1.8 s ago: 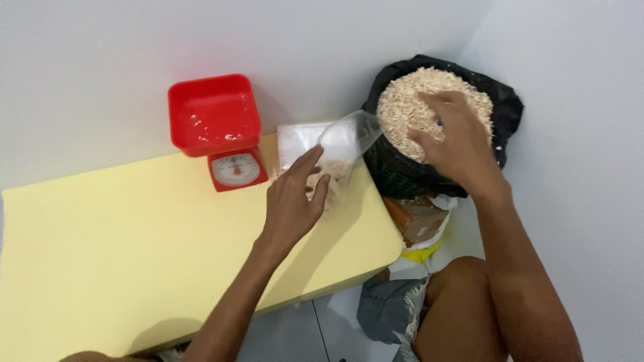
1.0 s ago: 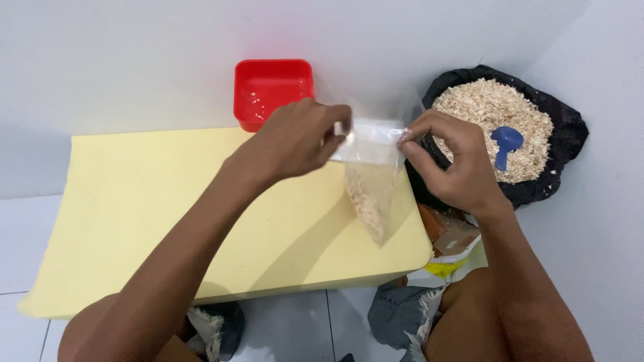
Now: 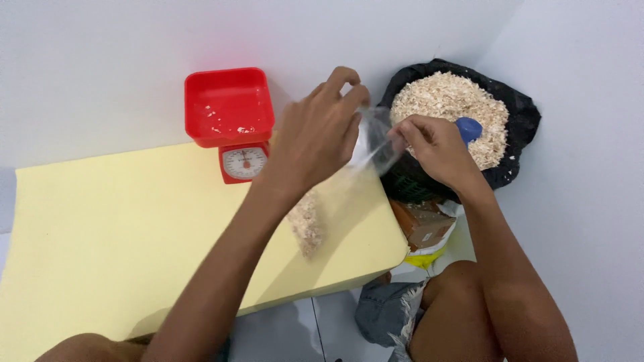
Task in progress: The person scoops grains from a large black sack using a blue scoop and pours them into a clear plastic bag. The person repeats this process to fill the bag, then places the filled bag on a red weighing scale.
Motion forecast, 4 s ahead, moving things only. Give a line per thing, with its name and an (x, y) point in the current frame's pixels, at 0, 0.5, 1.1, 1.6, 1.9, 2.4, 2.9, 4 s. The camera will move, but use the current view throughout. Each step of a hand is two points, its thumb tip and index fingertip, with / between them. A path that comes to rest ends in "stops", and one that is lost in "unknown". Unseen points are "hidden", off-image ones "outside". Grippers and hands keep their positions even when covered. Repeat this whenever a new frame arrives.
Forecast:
clear plastic bag with grains: (337, 183) (349, 177) (340, 178) (347, 183) (344, 182) (356, 179) (363, 173) (361, 163)
blue plastic scoop: (466, 131) (466, 131) (466, 131) (466, 131) (466, 131) (466, 121) (472, 111) (485, 128)
left hand: (351, 118)/(360, 105) (353, 225)/(323, 170) (380, 182)/(389, 138) (393, 154)/(404, 156) (388, 139)/(389, 142) (388, 149)/(387, 150) (402, 148)/(397, 123) (402, 147)/(389, 105)
right hand: (402, 123)/(391, 138) (415, 152)/(408, 136) (398, 149)/(386, 143) (407, 151)/(397, 146) (419, 137)/(401, 142) (454, 130)/(463, 123) (470, 117)/(463, 116) (510, 121)/(497, 125)

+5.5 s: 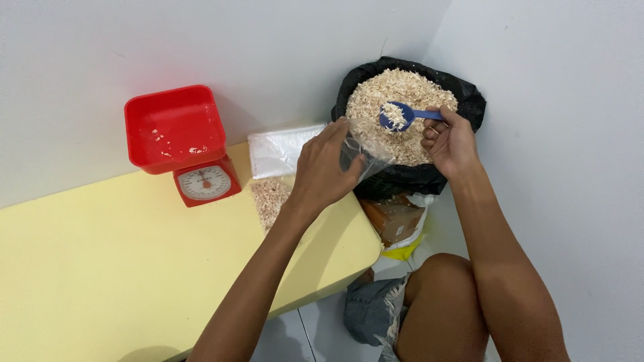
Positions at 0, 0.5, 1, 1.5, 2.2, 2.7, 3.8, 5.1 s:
clear plastic bag with grains: (320, 183) (320, 179) (331, 155) (309, 160) (298, 175) (227, 197) (175, 178) (212, 175)
blue plastic scoop: (406, 116) (411, 112) (448, 108) (422, 121) stops
left hand: (362, 158)/(349, 124) (359, 151)/(344, 113) (332, 131)/(313, 83) (311, 114)/(300, 83) (290, 191)/(314, 149) (150, 186)/(164, 183) (123, 146)/(139, 151) (170, 218)/(178, 208)
right hand: (444, 106)/(429, 109) (447, 104)/(434, 107) (483, 107)/(469, 109) (403, 132)/(414, 114) (334, 106)/(310, 99) (284, 97)/(267, 104) (240, 118)/(235, 126) (272, 173)/(260, 151)

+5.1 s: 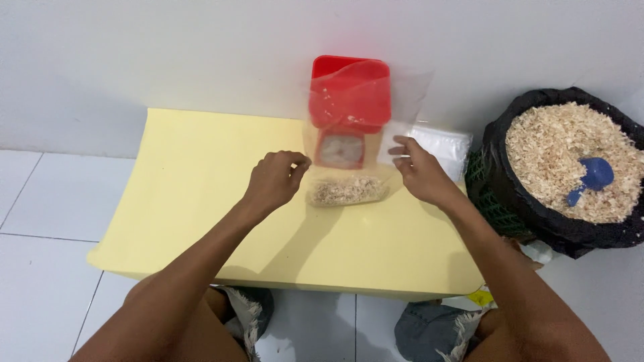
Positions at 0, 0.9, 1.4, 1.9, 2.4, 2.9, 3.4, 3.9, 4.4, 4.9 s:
blue plastic scoop: (593, 177) (593, 177) (593, 177) (593, 177) (593, 177) (582, 177) (583, 164) (610, 157) (615, 172) (605, 170)
left hand: (302, 170)/(309, 164) (316, 164)/(319, 162) (314, 165)/(315, 164) (309, 168)/(312, 165) (302, 167)/(308, 158) (300, 50)/(308, 7) (517, 236)/(534, 196) (532, 251)/(541, 196) (566, 235)/(552, 183) (610, 232)/(602, 170)
right hand: (399, 163)/(395, 139) (394, 155)/(386, 151) (392, 159)/(383, 154) (397, 156)/(396, 137) (403, 152)/(400, 138) (582, 169)/(587, 168) (540, 181)/(561, 164) (614, 162)/(611, 162) (637, 164)/(636, 157) (634, 170)/(630, 171)

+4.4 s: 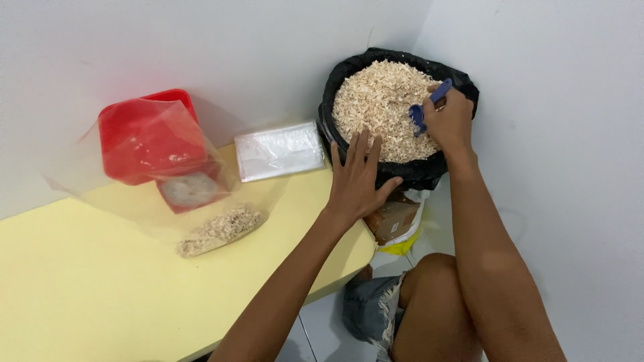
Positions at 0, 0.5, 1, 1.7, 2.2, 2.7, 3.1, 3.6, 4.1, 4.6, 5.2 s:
clear plastic bag with grains: (176, 183) (176, 183) (176, 183) (176, 183) (176, 183) (142, 240) (155, 238) (187, 197) (188, 199) (187, 201) (194, 203)
blue plastic scoop: (426, 108) (422, 108) (421, 109) (425, 106) (412, 109) (420, 109) (418, 114) (419, 110) (425, 89) (337, 74) (159, 113)
left hand: (403, 178)/(379, 138) (431, 160)/(409, 113) (410, 152)/(380, 116) (422, 147)/(405, 104) (386, 212)/(402, 177) (302, 250)/(296, 246) (206, 275)/(222, 284) (152, 187)/(103, 123) (173, 187)/(177, 189) (196, 193)/(189, 192) (215, 204)/(199, 206)
right hand: (431, 97)/(430, 92) (434, 102)/(435, 103) (430, 99)/(433, 101) (432, 99)/(428, 105) (435, 100)/(433, 106) (441, 97)/(440, 98) (440, 99)/(441, 106) (449, 105)/(448, 108) (457, 90)/(455, 89) (383, 62)/(370, 61) (231, 74)/(226, 78)

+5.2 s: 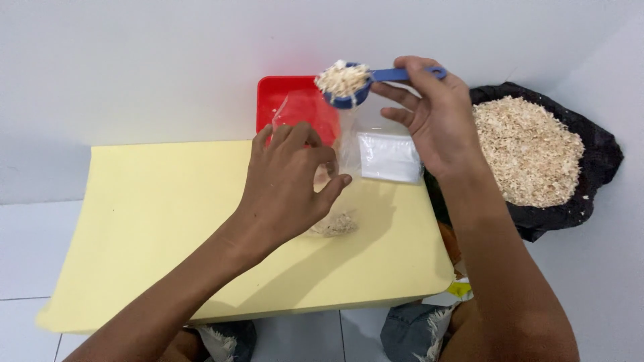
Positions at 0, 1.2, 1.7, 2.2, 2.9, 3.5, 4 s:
clear plastic bag with grains: (324, 171) (321, 170) (314, 161) (314, 154) (321, 174) (311, 159) (312, 169)
blue plastic scoop: (360, 81) (340, 115) (337, 121) (337, 118) (334, 128) (338, 109) (329, 106)
left hand: (347, 177)/(330, 174) (291, 160)/(286, 159) (274, 134)/(274, 145) (320, 149)/(278, 127) (316, 140)/(269, 168) (269, 139)/(267, 145) (317, 143)/(286, 146)
right hand: (409, 64)/(397, 66) (349, 107)/(347, 106) (363, 95)/(360, 107) (356, 94)/(357, 106) (346, 106)/(349, 120) (359, 100)/(352, 106) (353, 102)/(342, 103)

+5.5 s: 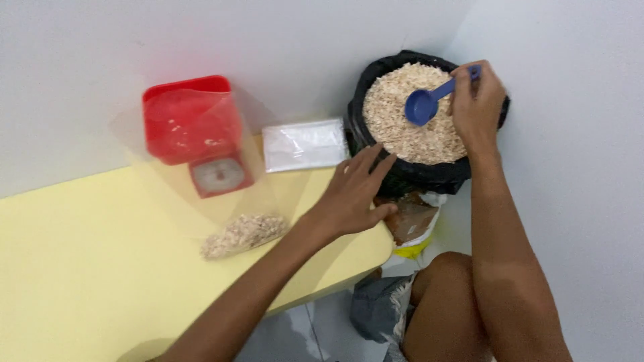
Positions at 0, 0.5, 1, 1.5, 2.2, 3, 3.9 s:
clear plastic bag with grains: (206, 176) (206, 176) (206, 176) (206, 176) (206, 176) (206, 176) (231, 193)
blue plastic scoop: (432, 100) (433, 60) (464, 87) (454, 106) (450, 96) (399, 50) (217, 108)
left hand: (395, 207)/(394, 154) (411, 213)/(407, 151) (405, 211)/(407, 150) (403, 214)/(407, 150) (395, 212)/(407, 149) (117, 138)/(96, 93) (194, 198)/(164, 131)
right hand: (463, 68)/(454, 78) (441, 70)/(432, 59) (478, 80)/(470, 79) (476, 103)/(463, 103) (491, 105)/(477, 101) (449, 59)/(433, 56) (255, 78)/(245, 85)

